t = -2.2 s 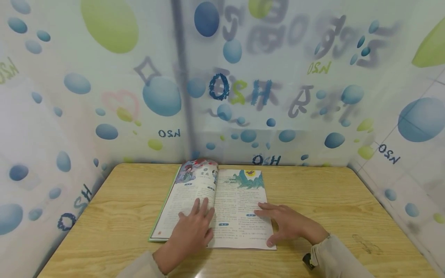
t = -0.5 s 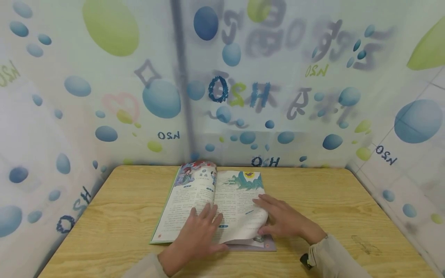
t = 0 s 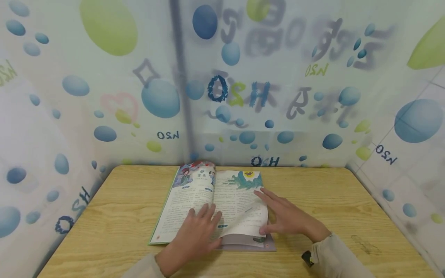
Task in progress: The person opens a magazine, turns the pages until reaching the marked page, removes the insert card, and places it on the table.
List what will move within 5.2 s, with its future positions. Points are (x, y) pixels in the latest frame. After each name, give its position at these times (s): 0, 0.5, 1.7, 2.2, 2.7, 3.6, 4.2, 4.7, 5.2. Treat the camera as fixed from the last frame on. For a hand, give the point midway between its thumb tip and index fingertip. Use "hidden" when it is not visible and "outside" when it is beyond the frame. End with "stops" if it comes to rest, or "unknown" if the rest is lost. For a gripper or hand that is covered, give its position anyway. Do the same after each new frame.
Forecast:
left hand: (217, 227) (220, 218) (213, 223) (210, 224) (210, 222) (218, 223) (219, 224) (223, 218) (221, 222)
right hand: (253, 209) (260, 195) (255, 229) unknown

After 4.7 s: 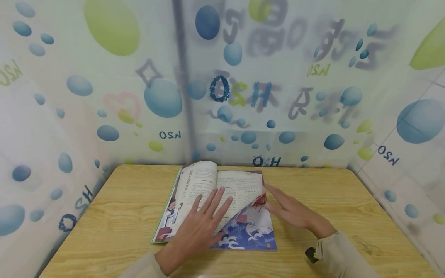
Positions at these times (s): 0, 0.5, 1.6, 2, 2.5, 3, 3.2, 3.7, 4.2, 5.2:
pink and white insert card: hidden (234, 205) (234, 205) (234, 205) (234, 205) (232, 202) (232, 202) (233, 202) (233, 205) (254, 201)
left hand: (225, 217) (222, 221) (211, 225) stops
right hand: (262, 194) (255, 219) (255, 220) (252, 211) (243, 195) (236, 196) (235, 197) (235, 198) (235, 197) (262, 185)

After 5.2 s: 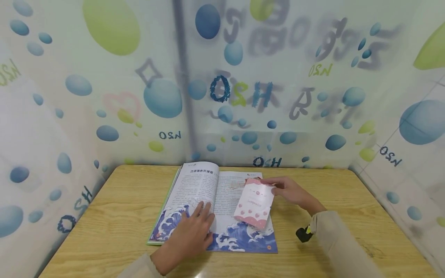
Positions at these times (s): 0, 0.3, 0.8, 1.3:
pink and white insert card: (254, 203) (277, 200) (299, 211) (297, 210)
right hand: (263, 186) (284, 182) (299, 191) (295, 196)

